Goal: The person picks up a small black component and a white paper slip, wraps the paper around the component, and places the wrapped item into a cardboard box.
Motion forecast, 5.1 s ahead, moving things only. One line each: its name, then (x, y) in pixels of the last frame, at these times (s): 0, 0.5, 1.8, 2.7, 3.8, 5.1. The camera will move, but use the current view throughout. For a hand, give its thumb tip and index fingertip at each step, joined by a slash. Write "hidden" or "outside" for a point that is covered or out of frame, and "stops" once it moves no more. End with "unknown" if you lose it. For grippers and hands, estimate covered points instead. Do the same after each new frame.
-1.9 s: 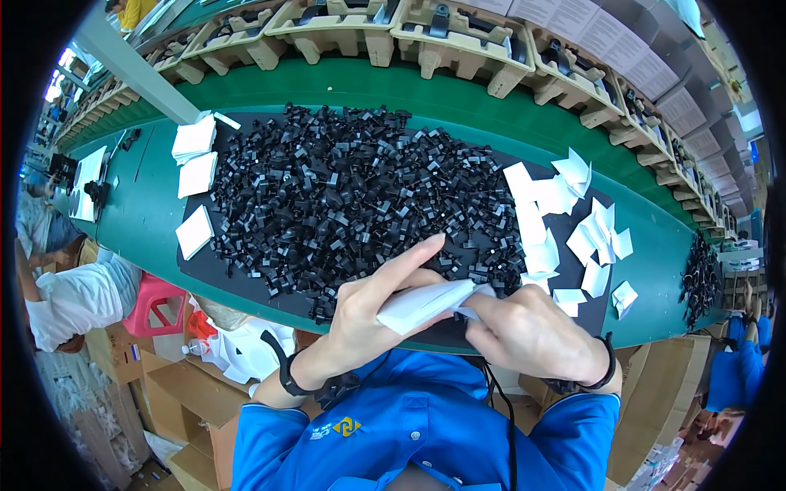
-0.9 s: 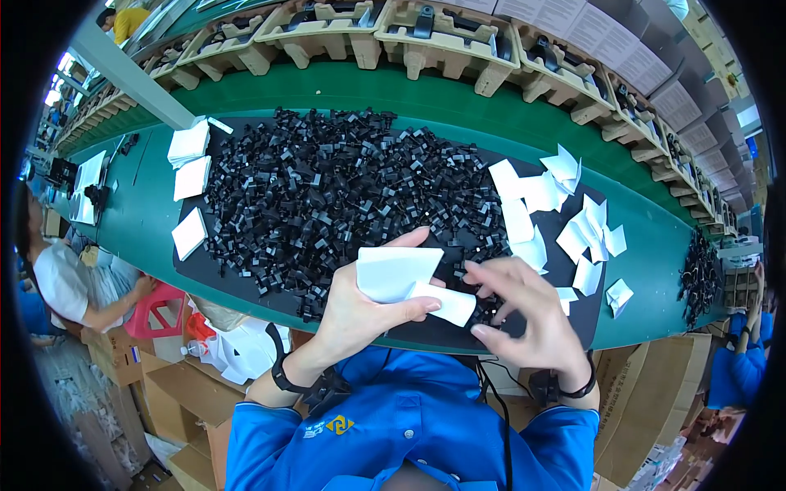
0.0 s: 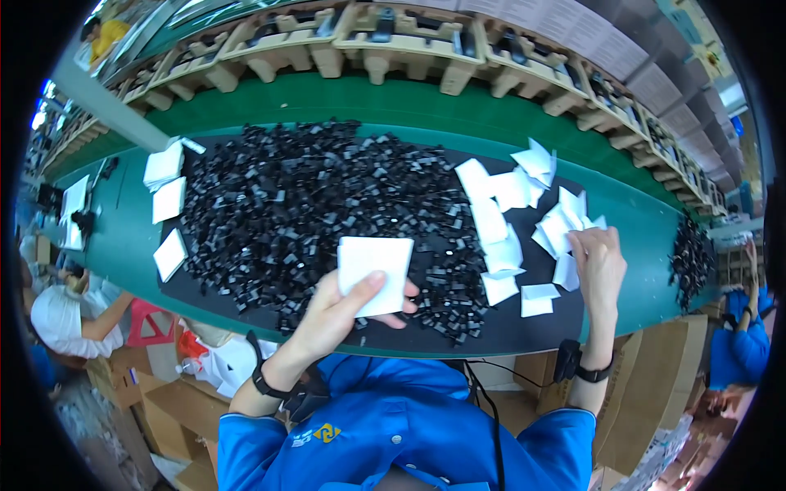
stack of white paper sleeves: (373, 273) (395, 277) (328, 302) (353, 283) (383, 321) (362, 285)
small black component: hidden hidden (399, 238) (419, 309) hidden hidden
left hand: (379, 272)/(400, 268) (406, 298)/(427, 278) (358, 324)/(354, 278) (386, 311)/(381, 261) (399, 336)/(411, 276) (401, 323)/(381, 240)
right hand: (565, 241)/(569, 238) (419, 301)/(418, 262) (395, 238)/(399, 229) (426, 309)/(419, 293) (411, 348)/(406, 330) (448, 325)/(422, 311)

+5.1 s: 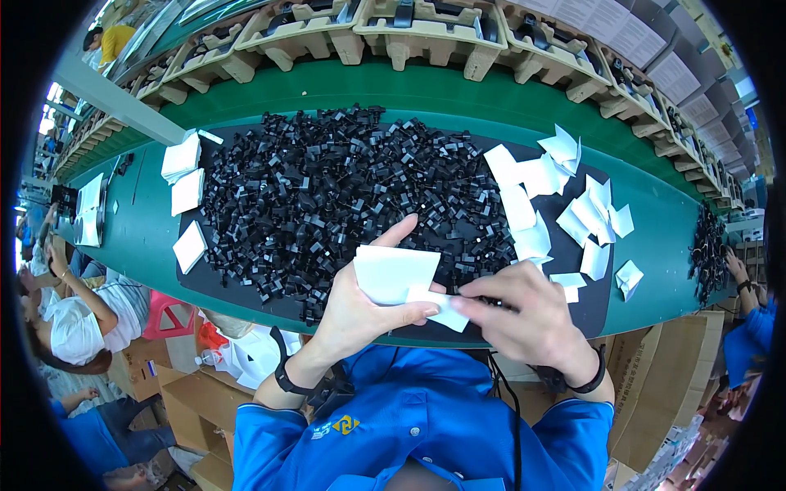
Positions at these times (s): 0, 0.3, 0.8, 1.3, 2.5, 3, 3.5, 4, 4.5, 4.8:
stack of white paper sleeves: (393, 271) (410, 304) (334, 225) (434, 323) hidden hidden hidden (450, 186) (429, 137) (437, 149)
white paper sleeve: (440, 309) (444, 318) (591, 221) (600, 235) stops
small black component: hidden hidden hidden hidden (498, 304) (479, 293) (539, 326) (508, 339) hidden hidden
left hand: (434, 311)/(413, 225) (442, 325)/(428, 242) (368, 227)/(356, 191) (458, 338)/(467, 299) (522, 332)/(526, 327) (532, 326)/(531, 319) (511, 343)/(505, 338) (447, 201)/(447, 200) (433, 151)/(427, 150) (437, 168)/(433, 164)
right hand: (480, 314)/(456, 299) (472, 319)/(466, 303) (597, 226)/(594, 234) (639, 307)/(644, 293) (495, 314)/(503, 309) (476, 301)/(481, 299) (543, 329)/(538, 322) (504, 333)/(504, 332) (494, 342)/(495, 341) (494, 341)/(494, 342)

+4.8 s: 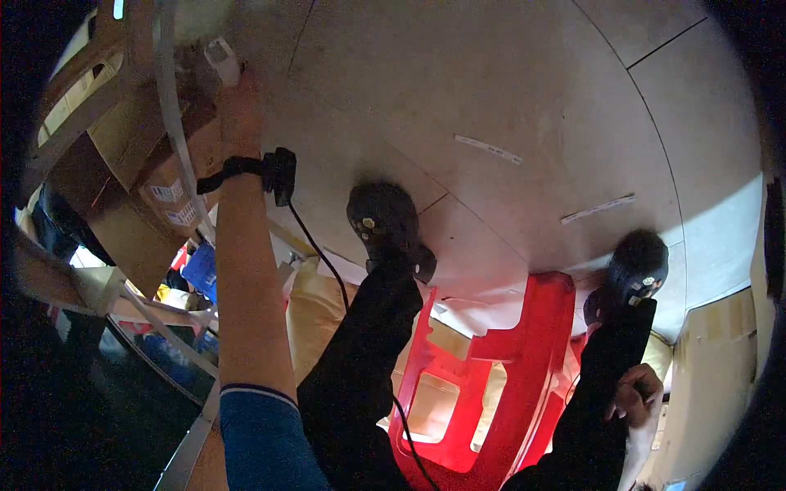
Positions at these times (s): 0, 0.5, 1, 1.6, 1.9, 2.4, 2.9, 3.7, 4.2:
stack of white paper sleeves: (227, 70) (432, 116) (508, 302) hidden outside hidden hidden hidden outside
small black component: (243, 68) (520, 165) outside hidden hidden hidden hidden hidden hidden
left hand: (272, 69)/(268, 67) (456, 132)/(445, 107) (548, 308)/(522, 284) unknown
right hand: (624, 387)/(625, 384) (642, 449)/(642, 445) (637, 452)/(622, 454) unknown

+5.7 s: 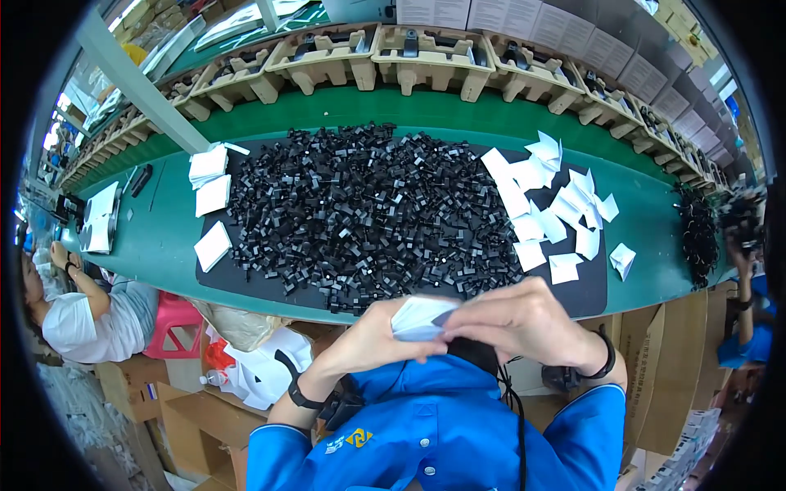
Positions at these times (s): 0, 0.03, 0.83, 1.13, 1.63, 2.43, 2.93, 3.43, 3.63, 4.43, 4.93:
stack of white paper sleeves: (421, 318) (419, 320) (360, 285) (368, 272) (421, 260) (386, 268) (368, 259) (413, 230) (412, 222) (407, 272) (256, 247)
white paper sleeve: hidden hidden hidden hidden hidden (415, 269) (415, 261) (453, 255) (449, 246) (437, 291) (328, 47)
small black component: hidden hidden hidden (469, 218) (459, 259) hidden hidden hidden hidden hidden hidden
left hand: (441, 328)/(450, 306) (439, 334)/(448, 311) (394, 313)/(389, 262) (403, 303)/(399, 253) (445, 286)/(445, 227) (405, 280)/(398, 205) (408, 285)/(384, 208) (430, 242)/(444, 227) (441, 239)/(445, 225) (421, 278)/(433, 245) (263, 232)/(279, 230)
right hand: (463, 336)/(456, 314) (462, 344)/(454, 320) (485, 227)/(472, 219) (489, 222)/(479, 218) (480, 253)/(471, 246) (432, 284)/(425, 263) (429, 274)/(414, 233) (494, 257)/(462, 241) (495, 251)/(463, 230) (448, 282)/(463, 271) (324, 41)/(336, 39)

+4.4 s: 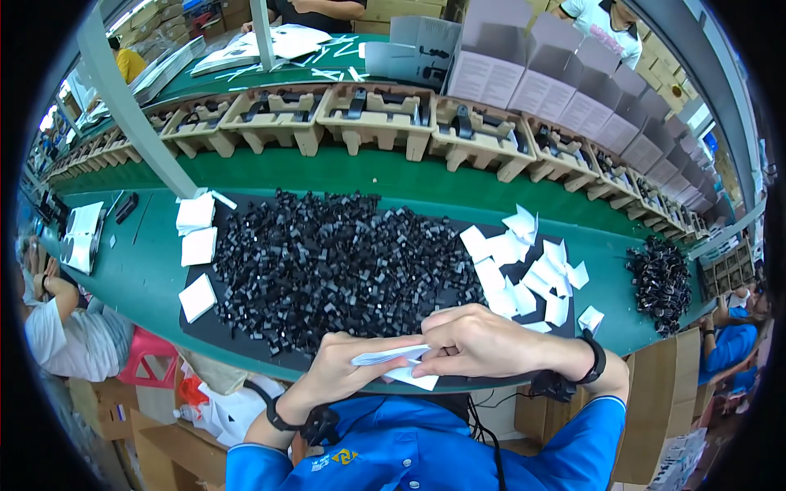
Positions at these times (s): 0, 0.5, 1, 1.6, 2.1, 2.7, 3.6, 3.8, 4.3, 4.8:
stack of white paper sleeves: (388, 356) (245, 316) (242, 308) (334, 293) (397, 317) (406, 373) (344, 331) (370, 344) (401, 354) (350, 319)
white paper sleeve: (414, 374) (323, 103) hidden hidden hidden hidden hidden hidden hidden hidden
white paper sleeve: hidden hidden hidden hidden hidden hidden hidden hidden (415, 357) (400, 322)
small black component: hidden hidden hidden hidden hidden hidden (392, 304) (379, 341) hidden hidden
left hand: (400, 361)/(413, 334) (253, 304)/(267, 300) (245, 295)/(257, 291) (350, 299)/(361, 274) (412, 334)/(425, 306) (415, 387)/(429, 354) (368, 347)/(366, 311) (387, 355)/(395, 318) (412, 363)/(425, 329) (388, 333)/(367, 278)
right hand: (424, 368)/(439, 358) (320, 97)/(332, 95) (333, 104)/(339, 101) (363, 331)/(317, 251) (428, 349)/(411, 328) (447, 389)/(425, 382) (411, 301)/(405, 301) (408, 349)/(395, 338) (428, 368)/(420, 354) (416, 326)/(415, 301)

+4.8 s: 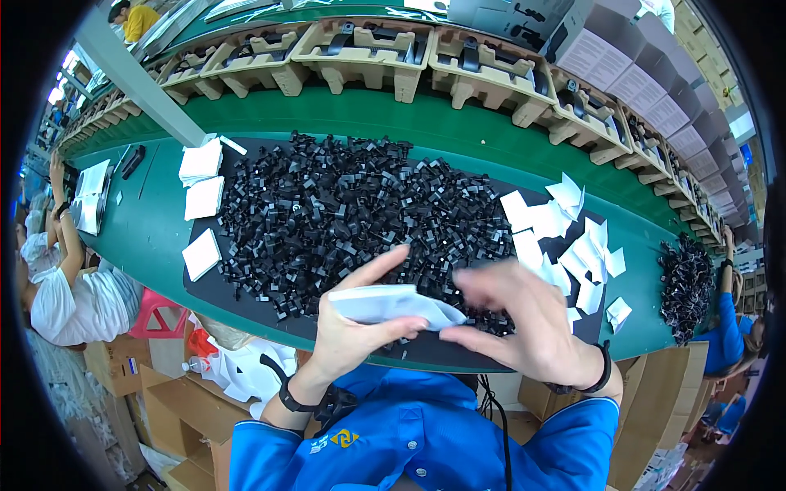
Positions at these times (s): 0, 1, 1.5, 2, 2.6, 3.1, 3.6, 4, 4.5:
stack of white paper sleeves: (371, 303) (415, 332) (367, 268) (421, 296) (432, 348) (347, 321) (334, 314) (362, 313) (403, 340)
white paper sleeve: (435, 314) (455, 350) (567, 232) (548, 222) (548, 222) hidden hidden hidden hidden
small black component: hidden hidden hidden hidden hidden hidden hidden (436, 236) (414, 356)
left hand: (418, 327)/(399, 251) (453, 354)/(453, 298) (384, 265)/(388, 242) (439, 302)/(451, 282) (448, 363)/(461, 332) (382, 348)/(380, 304) (369, 336)/(364, 293) (398, 341)/(395, 290) (422, 359)/(441, 315)
right hand: (455, 324)/(460, 294) (471, 357)/(477, 343) (580, 239)/(584, 243) (436, 329)/(437, 258) (474, 371)/(464, 351) (459, 270)/(430, 251) (447, 248)/(435, 238) (449, 242)/(447, 234) (449, 371)/(430, 359)

